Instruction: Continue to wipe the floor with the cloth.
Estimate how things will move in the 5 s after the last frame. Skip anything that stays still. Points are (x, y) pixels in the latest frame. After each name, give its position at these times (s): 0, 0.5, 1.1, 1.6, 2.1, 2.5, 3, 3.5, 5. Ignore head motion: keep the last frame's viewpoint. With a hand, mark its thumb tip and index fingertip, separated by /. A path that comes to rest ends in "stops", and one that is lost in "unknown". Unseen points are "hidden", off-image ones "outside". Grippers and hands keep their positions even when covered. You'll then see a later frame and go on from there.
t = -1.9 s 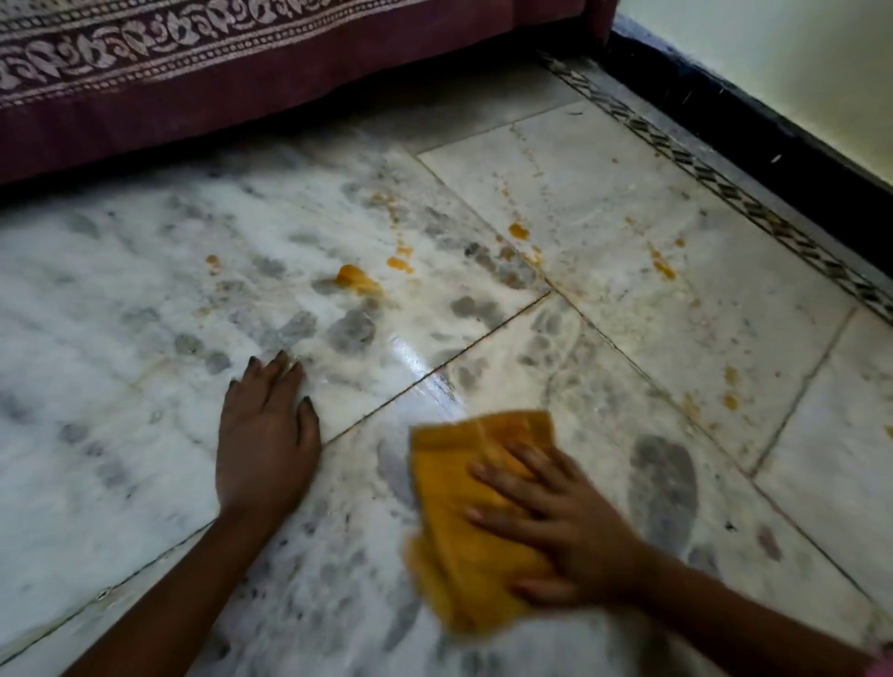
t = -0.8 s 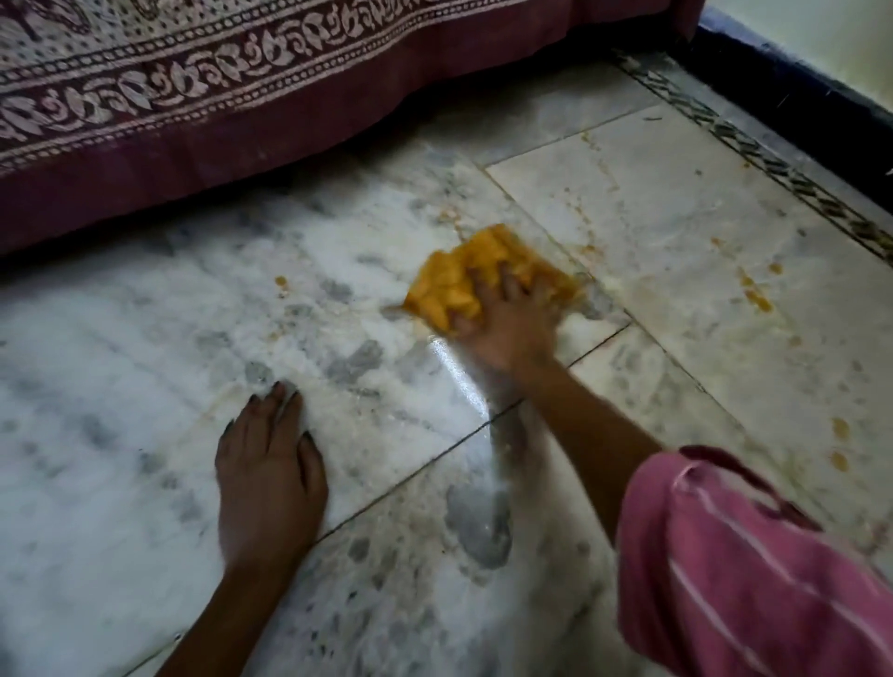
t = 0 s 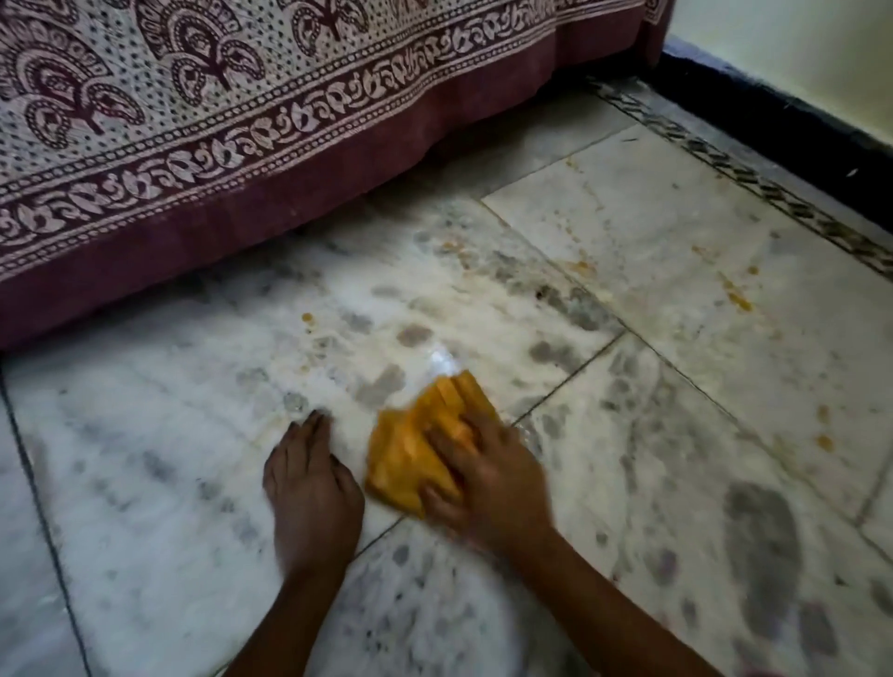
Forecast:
yellow-orange cloth: (430, 444) (415, 480) (301, 484) (404, 350) (383, 387) (264, 425) (279, 310) (398, 252) (659, 380)
left hand: (331, 458)/(323, 422) (309, 469)/(318, 430) (160, 538)/(168, 498) (135, 495)/(137, 450) (118, 494)/(129, 450) (121, 448)/(124, 419) (237, 410)/(220, 376) (247, 405)/(234, 373) (398, 313)/(396, 304)
right hand: (422, 484)/(427, 437) (374, 542)/(392, 476) (260, 551)/(286, 476) (354, 372)/(390, 321) (369, 425)/(368, 363) (242, 475)/(244, 417) (259, 352)/(274, 304) (368, 279)/(388, 237) (630, 374)/(667, 347)

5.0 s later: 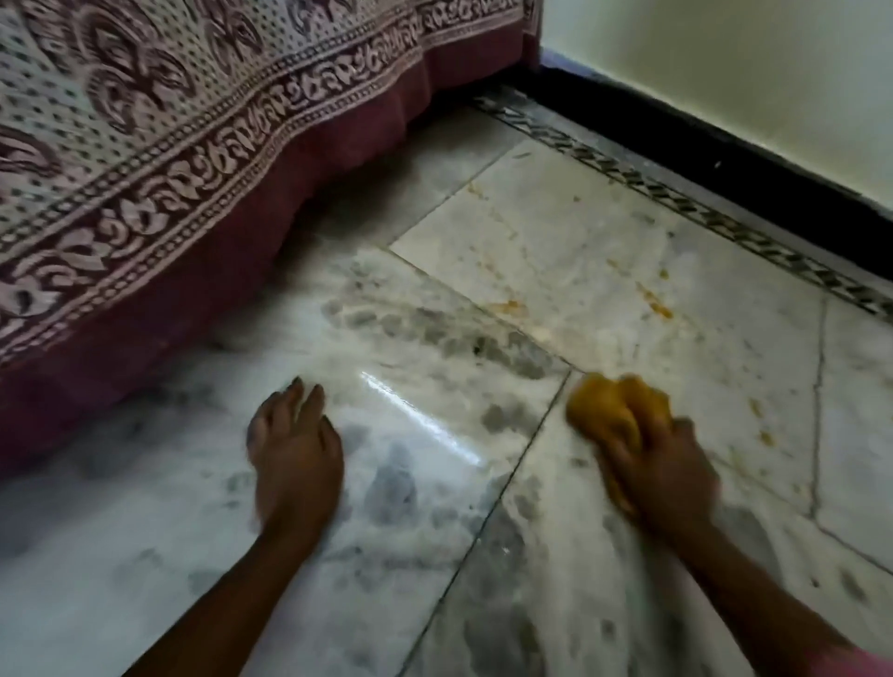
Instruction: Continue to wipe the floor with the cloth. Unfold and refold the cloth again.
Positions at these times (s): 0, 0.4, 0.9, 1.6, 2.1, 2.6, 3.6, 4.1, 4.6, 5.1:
yellow-orange cloth: (621, 426) (564, 418) (505, 384) (426, 274) (581, 350) (667, 443) (853, 157) hidden hidden hidden
left hand: (323, 419)/(317, 400) (293, 436)/(300, 396) (298, 430)/(286, 382) (299, 429)/(270, 367) (334, 427)/(323, 392) (369, 446)/(350, 401) outside/(823, 61) unknown
right hand: (592, 427)/(619, 387) (554, 431)/(575, 399) (499, 401)/(516, 355) (388, 289)/(409, 261) (542, 351)/(573, 320) (646, 473)/(649, 419) (882, 277)/(818, 155) unknown

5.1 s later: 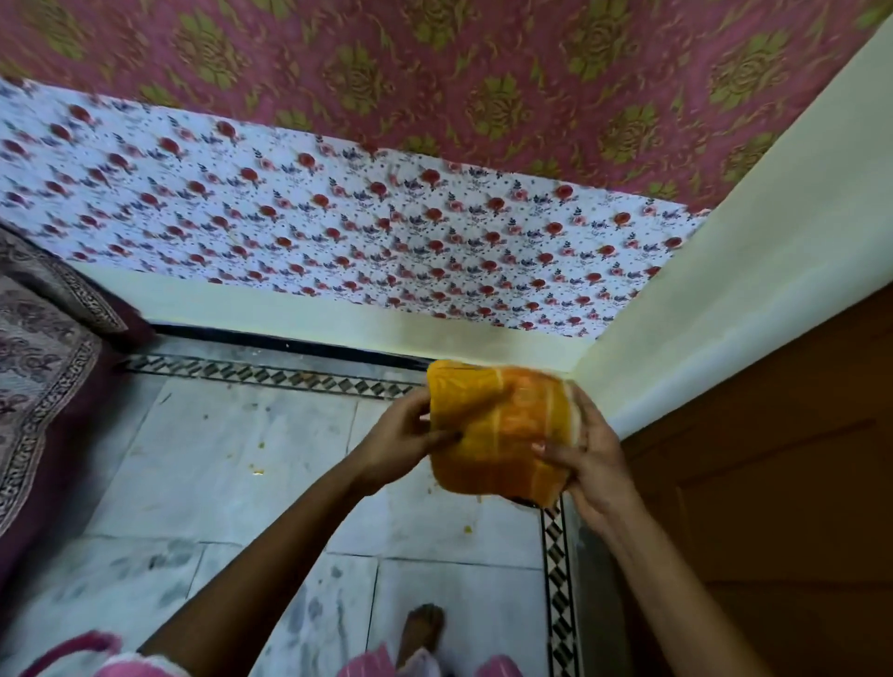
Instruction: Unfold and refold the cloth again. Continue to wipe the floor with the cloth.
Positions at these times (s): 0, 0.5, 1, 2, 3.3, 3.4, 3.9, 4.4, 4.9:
yellow-orange cloth: (500, 433) (463, 438) (437, 459) (456, 528) (405, 453) (374, 473) (385, 451) (384, 469) (392, 516)
left hand: (460, 432)/(473, 396) (428, 421)/(447, 424) (422, 463)/(420, 453) (396, 495)/(398, 483) (351, 530)/(348, 517) (350, 527)/(347, 514) (342, 533)/(339, 517) (309, 548)/(299, 537) (299, 554)/(287, 543)
right hand: (526, 446)/(552, 390) (479, 429)/(473, 430) (447, 456)/(446, 449) (455, 540)/(453, 519) (394, 464)/(403, 441) (369, 487)/(374, 463) (379, 462)/(391, 442) (375, 481)/(379, 457) (397, 524)/(382, 508)

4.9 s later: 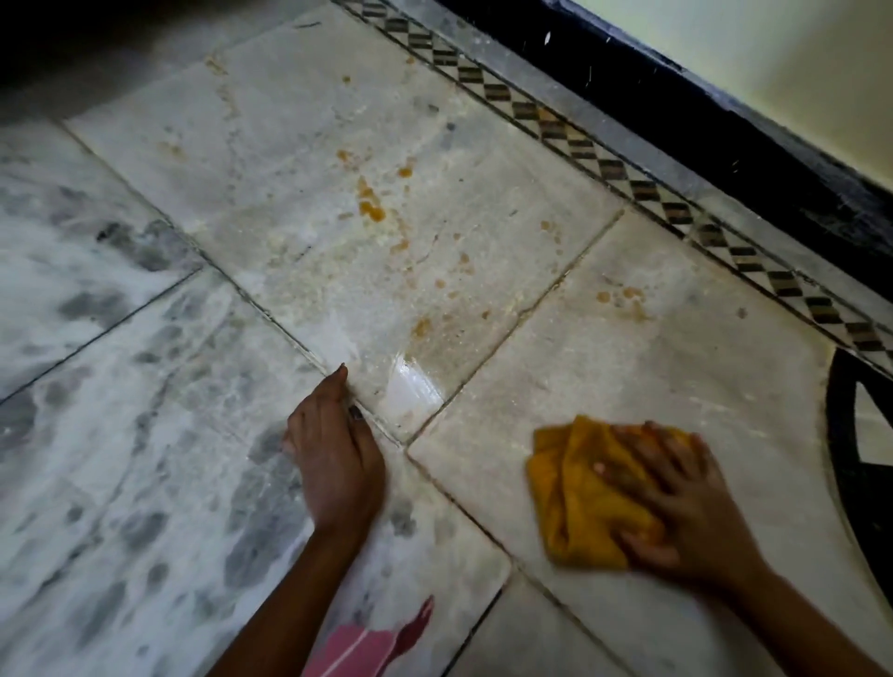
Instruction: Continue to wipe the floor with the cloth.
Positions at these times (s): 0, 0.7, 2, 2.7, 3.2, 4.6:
yellow-orange cloth: (603, 493) (528, 337) (633, 284) (577, 322) (603, 229) (358, 297)
left hand: (348, 412)/(340, 371) (334, 405)/(322, 372) (534, 345)/(530, 316) (504, 315)/(499, 291) (445, 354)/(437, 333) (276, 414)/(271, 387)
right hand: (604, 522)/(585, 455) (514, 356)/(527, 305) (604, 298)/(643, 269) (554, 354)/(576, 300) (571, 245)/(603, 215) (347, 339)/(350, 287)

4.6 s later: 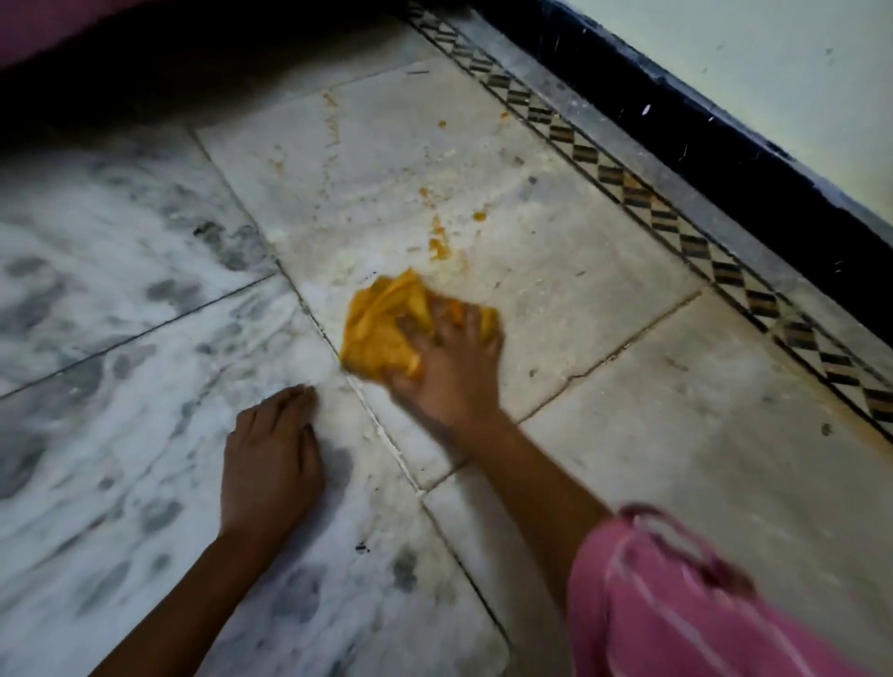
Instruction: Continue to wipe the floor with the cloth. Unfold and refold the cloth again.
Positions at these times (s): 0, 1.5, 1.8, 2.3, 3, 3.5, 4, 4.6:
yellow-orange cloth: (409, 329) (431, 466) (413, 295) (425, 316) (377, 258) (425, 203) (505, 196) (540, 288)
left hand: (306, 430)/(307, 401) (417, 436)/(385, 368) (341, 290)/(328, 256) (299, 373)/(312, 342) (284, 330)/(283, 297) (359, 285)/(353, 267) (412, 229)/(400, 221) (391, 223)/(397, 219)
right hand: (389, 369)/(403, 318) (430, 481)/(405, 380) (411, 316)/(386, 198) (464, 319)/(463, 280) (382, 301)/(364, 263) (407, 243)/(411, 214) (486, 196)/(480, 177) (535, 301)/(520, 274)

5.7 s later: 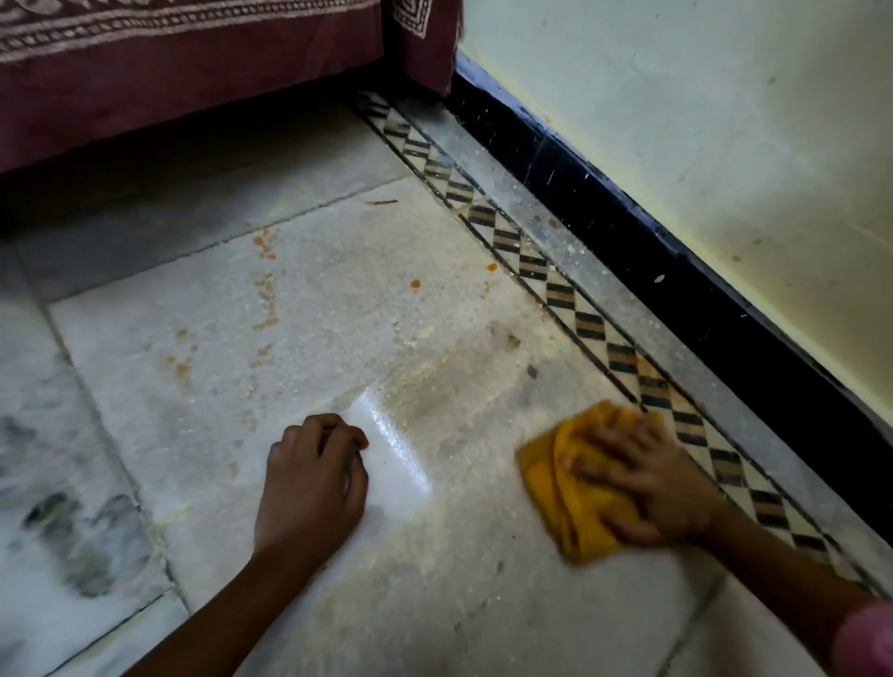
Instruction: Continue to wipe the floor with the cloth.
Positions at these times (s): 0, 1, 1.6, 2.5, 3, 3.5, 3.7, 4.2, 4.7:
yellow-orange cloth: (589, 477) (453, 420) (373, 448) (624, 406) (188, 416) (521, 350) (172, 384) (596, 351) (44, 355)
left hand: (352, 457)/(360, 447) (350, 456)/(353, 447) (283, 462)/(299, 446) (41, 527)/(60, 493) (21, 543)/(22, 488) (43, 535)/(53, 491) outside (66, 439)/(39, 410) (23, 436)/outside
right hand: (588, 508)/(557, 443) (454, 454)/(438, 394) (366, 528)/(363, 433) (551, 413)/(564, 378) (202, 460)/(185, 401) (470, 369)/(494, 359) (158, 442)/(163, 408) (552, 369)/(597, 341) (23, 416)/(25, 359)

